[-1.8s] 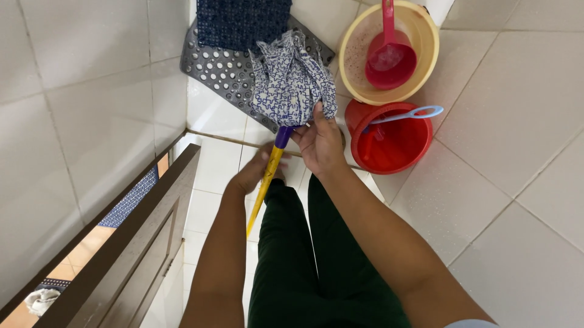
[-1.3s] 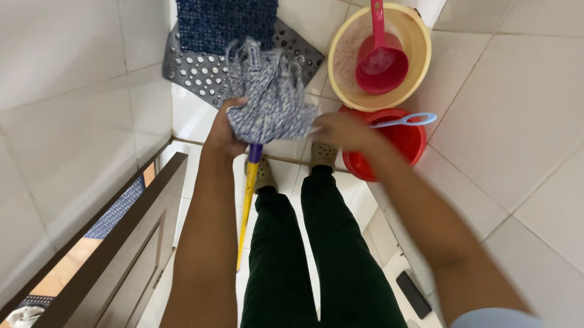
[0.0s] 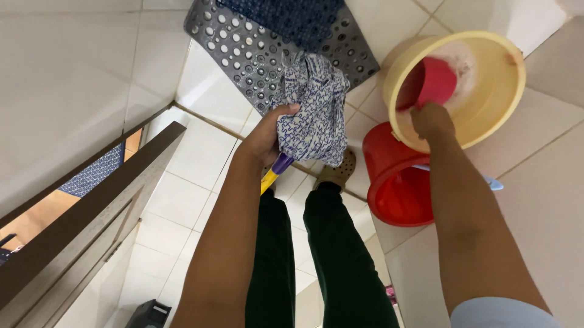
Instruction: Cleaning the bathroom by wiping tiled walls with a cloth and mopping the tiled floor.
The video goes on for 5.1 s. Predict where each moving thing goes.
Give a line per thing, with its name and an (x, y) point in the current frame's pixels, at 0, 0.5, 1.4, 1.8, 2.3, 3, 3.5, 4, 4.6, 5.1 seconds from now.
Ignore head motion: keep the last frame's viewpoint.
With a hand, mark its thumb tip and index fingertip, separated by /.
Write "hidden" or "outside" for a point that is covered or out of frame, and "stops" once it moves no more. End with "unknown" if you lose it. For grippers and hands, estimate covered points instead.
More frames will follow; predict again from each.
mop with yellow handle: (308, 123) (316, 111) (321, 113) (323, 123) (323, 116) (314, 122) (315, 152) (313, 167) (308, 187) (314, 186)
pink plastic water dipper: (429, 84) (462, 105) (414, 137) (411, 144) (417, 132) (477, 110) (428, 105) stops
left hand: (297, 106)/(309, 109) (302, 89)/(315, 95) (331, 74)/(310, 77) (337, 104)/(319, 78) (330, 94)/(310, 73) (313, 95)/(299, 79) (315, 136)/(303, 106) (326, 154)/(268, 78) (319, 155)/(311, 125) (321, 144)/(306, 126)
right hand: (414, 110)/(419, 122) (439, 151)/(433, 165) (372, 192)/(375, 191) (369, 199)/(380, 192) (370, 189)/(383, 176) (458, 126)/(446, 122) (365, 109)/(340, 113) (342, 133)/(326, 125) (337, 136)/(329, 110) (334, 129)/(325, 137)

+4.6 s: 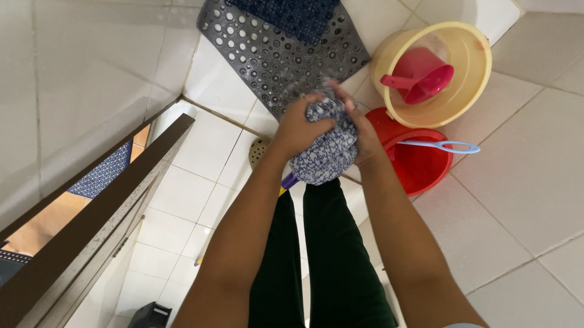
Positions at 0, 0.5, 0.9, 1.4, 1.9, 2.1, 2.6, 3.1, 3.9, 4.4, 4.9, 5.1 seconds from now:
mop with yellow handle: (323, 150) (326, 152) (323, 156) (321, 169) (321, 162) (316, 147) (306, 145) (309, 146) (304, 133) (306, 132) (320, 149) (318, 151)
left hand: (332, 121)/(321, 99) (334, 111)/(317, 100) (334, 125)/(318, 104) (322, 141)/(314, 124) (321, 120)/(312, 107) (310, 106)/(299, 96) (311, 107)/(308, 101) (307, 105)/(301, 96) (319, 144)/(293, 118) (319, 145)/(283, 112) (326, 166)/(323, 137) (336, 153)/(325, 137)
right hand: (350, 100)/(339, 82) (340, 102)/(332, 110) (340, 105)/(333, 112) (333, 116)/(319, 113) (342, 107)/(331, 121) (342, 102)/(323, 108) (316, 120)/(322, 115) (329, 114)/(322, 117) (339, 126)/(317, 115) (343, 131)/(324, 117) (345, 123)/(328, 103) (334, 126)/(312, 121)

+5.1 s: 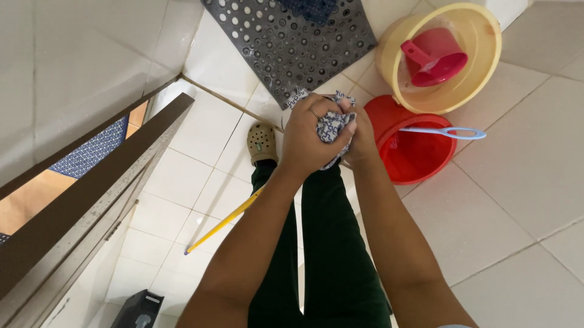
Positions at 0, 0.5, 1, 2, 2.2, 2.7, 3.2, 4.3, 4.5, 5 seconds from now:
mop with yellow handle: (331, 128) (324, 124) (328, 134) (319, 135) (315, 138) (316, 108) (319, 105) (328, 139) (321, 135) (330, 139)
left hand: (352, 129)/(341, 112) (336, 121)/(326, 107) (331, 116)/(328, 105) (318, 88)/(310, 88) (321, 92)/(305, 78) (331, 121)/(305, 104) (336, 112)/(309, 104) (324, 138)/(298, 118) (335, 157)/(295, 90) (346, 161)/(311, 88)
right hand: (348, 104)/(324, 99) (341, 105)/(346, 85) (341, 102)/(329, 109) (341, 108)/(330, 103) (318, 123)/(329, 96) (342, 108)/(340, 99) (352, 103)/(346, 107) (324, 107)/(312, 82) (321, 104)/(319, 94) (325, 94)/(325, 100)

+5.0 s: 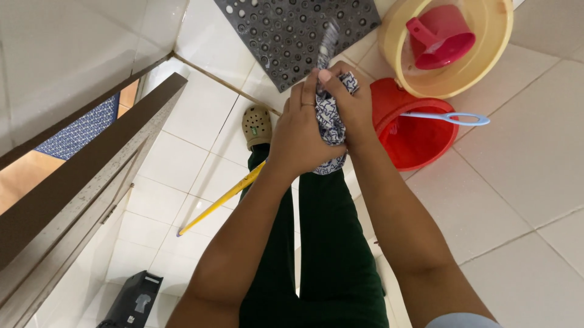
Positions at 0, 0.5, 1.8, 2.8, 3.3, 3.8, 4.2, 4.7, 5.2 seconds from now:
mop with yellow handle: (329, 123) (318, 130) (312, 143) (324, 104) (321, 97) (314, 97) (326, 101) (335, 104) (338, 144)
left hand: (345, 146)/(310, 69) (335, 148)/(306, 95) (339, 147)/(315, 107) (342, 116)/(304, 72) (344, 100)/(305, 81) (328, 82)/(284, 58) (348, 98)/(297, 76) (357, 102)/(302, 83) (357, 147)/(291, 103)
right hand: (325, 75)/(325, 81) (309, 121)/(320, 113) (307, 110)/(318, 120) (355, 105)/(331, 89) (351, 100)/(333, 104) (355, 95)/(330, 85) (350, 117)/(335, 98) (351, 131)/(327, 114) (307, 170)/(303, 156)

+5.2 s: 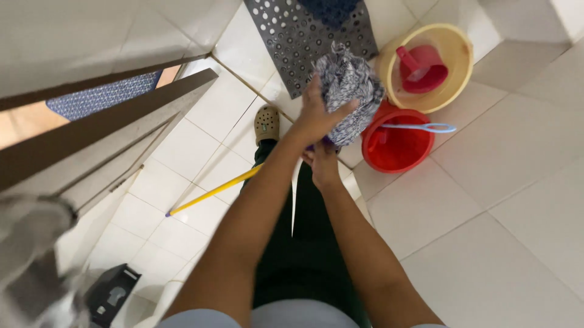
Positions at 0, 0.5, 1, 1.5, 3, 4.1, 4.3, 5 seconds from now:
mop with yellow handle: (339, 114) (264, 173) (188, 265) outside outside (376, 280) (404, 264) (405, 246)
brown paneled door: (100, 146) (100, 146) (100, 146) (100, 146) (100, 146) outside outside outside
left hand: (354, 106)/(309, 80) (264, 207)/(237, 171) (220, 230)/(211, 229) (180, 240)/(176, 237) outside/(221, 325) (331, 267)/(333, 255) (349, 253)/(349, 243) (374, 253)/(370, 240)
right hand: (313, 135)/(310, 129) (359, 104)/(339, 115) (270, 162)/(280, 136) outside (160, 162)/(154, 132) (173, 215)/(157, 196) (191, 257)/(174, 238) outside/(220, 312)

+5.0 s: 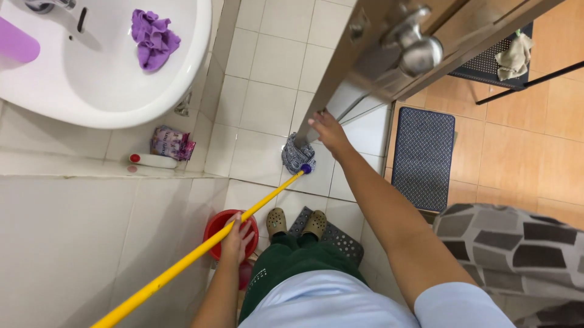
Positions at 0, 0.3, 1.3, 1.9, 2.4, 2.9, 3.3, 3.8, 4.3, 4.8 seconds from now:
mop with yellow handle: (224, 233) (226, 242) (235, 219) (242, 249) (284, 217) (293, 155) (285, 193) (274, 186) (292, 95) (308, 92)
brown paneled door: (401, 55) (372, 49) (390, 27) stops
left hand: (239, 216)/(240, 213) (227, 224)/(237, 222) (236, 202)/(253, 200) (281, 264)/(272, 253) outside (276, 219)/(270, 212) outside/(245, 316) (268, 311)/(255, 311) (314, 183)/(300, 184) (309, 174)/(305, 175)
right hand: (310, 121)/(320, 109) (297, 99)/(302, 82) (256, 216)/(240, 198) (253, 242)/(246, 241) (273, 252)/(271, 251) (306, 182)/(305, 170) (269, 229)/(268, 233) (263, 217)/(268, 213) (297, 159)/(302, 149) (324, 159)/(326, 158)

